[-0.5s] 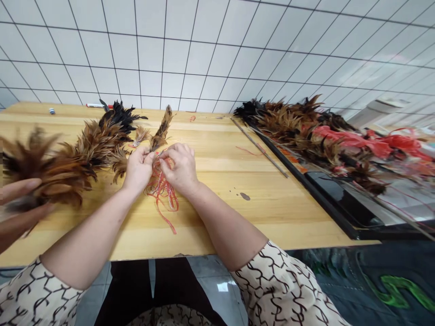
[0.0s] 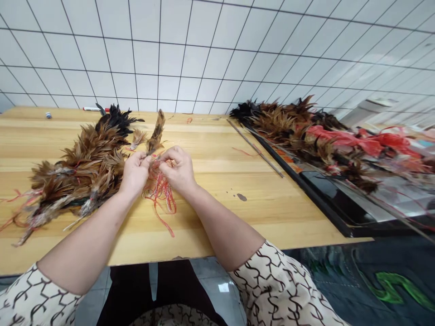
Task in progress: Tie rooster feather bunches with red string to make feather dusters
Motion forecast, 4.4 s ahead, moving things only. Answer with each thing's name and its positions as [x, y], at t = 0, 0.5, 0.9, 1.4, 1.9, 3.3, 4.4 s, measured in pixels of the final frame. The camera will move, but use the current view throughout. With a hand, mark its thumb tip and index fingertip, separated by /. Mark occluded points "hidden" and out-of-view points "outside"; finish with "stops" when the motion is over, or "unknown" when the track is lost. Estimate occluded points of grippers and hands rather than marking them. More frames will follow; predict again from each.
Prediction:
right hand: [161, 162]/[160, 166] [157, 162]/[156, 163] [158, 162]/[157, 164] [157, 162]/[157, 164] [157, 163]/[155, 166] [160, 163]/[161, 165] [176, 150]/[178, 152]

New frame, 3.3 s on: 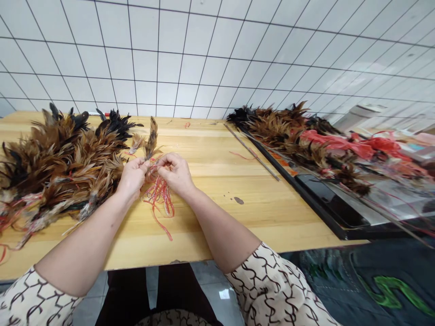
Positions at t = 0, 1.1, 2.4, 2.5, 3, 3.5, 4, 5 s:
right hand: [158, 167]/[160, 169] [173, 154]/[175, 156] [165, 153]/[170, 157] [166, 152]/[170, 156] [156, 165]/[154, 167] [158, 165]/[156, 168] [160, 163]/[162, 167] [159, 162]/[155, 159]

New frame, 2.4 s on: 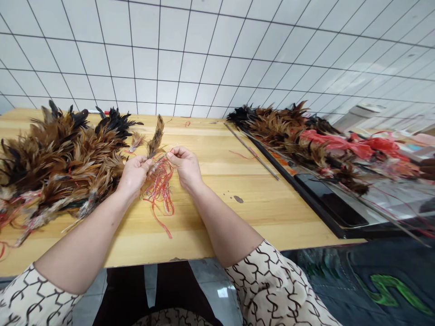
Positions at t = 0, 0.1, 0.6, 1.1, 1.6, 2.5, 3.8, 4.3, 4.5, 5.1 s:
narrow brown feather bunch: [156, 138] [156, 138] [154, 137] [156, 138] [155, 137] [153, 138] [157, 144] [148, 143] [146, 145] [162, 161]
right hand: [165, 151]/[170, 156] [166, 150]/[170, 154] [156, 164]/[154, 166] [158, 163]/[156, 166] [160, 162]/[162, 165] [160, 160]/[155, 157] [161, 165]/[157, 167] [187, 144]/[187, 147] [183, 145]/[184, 149] [180, 143]/[185, 149]

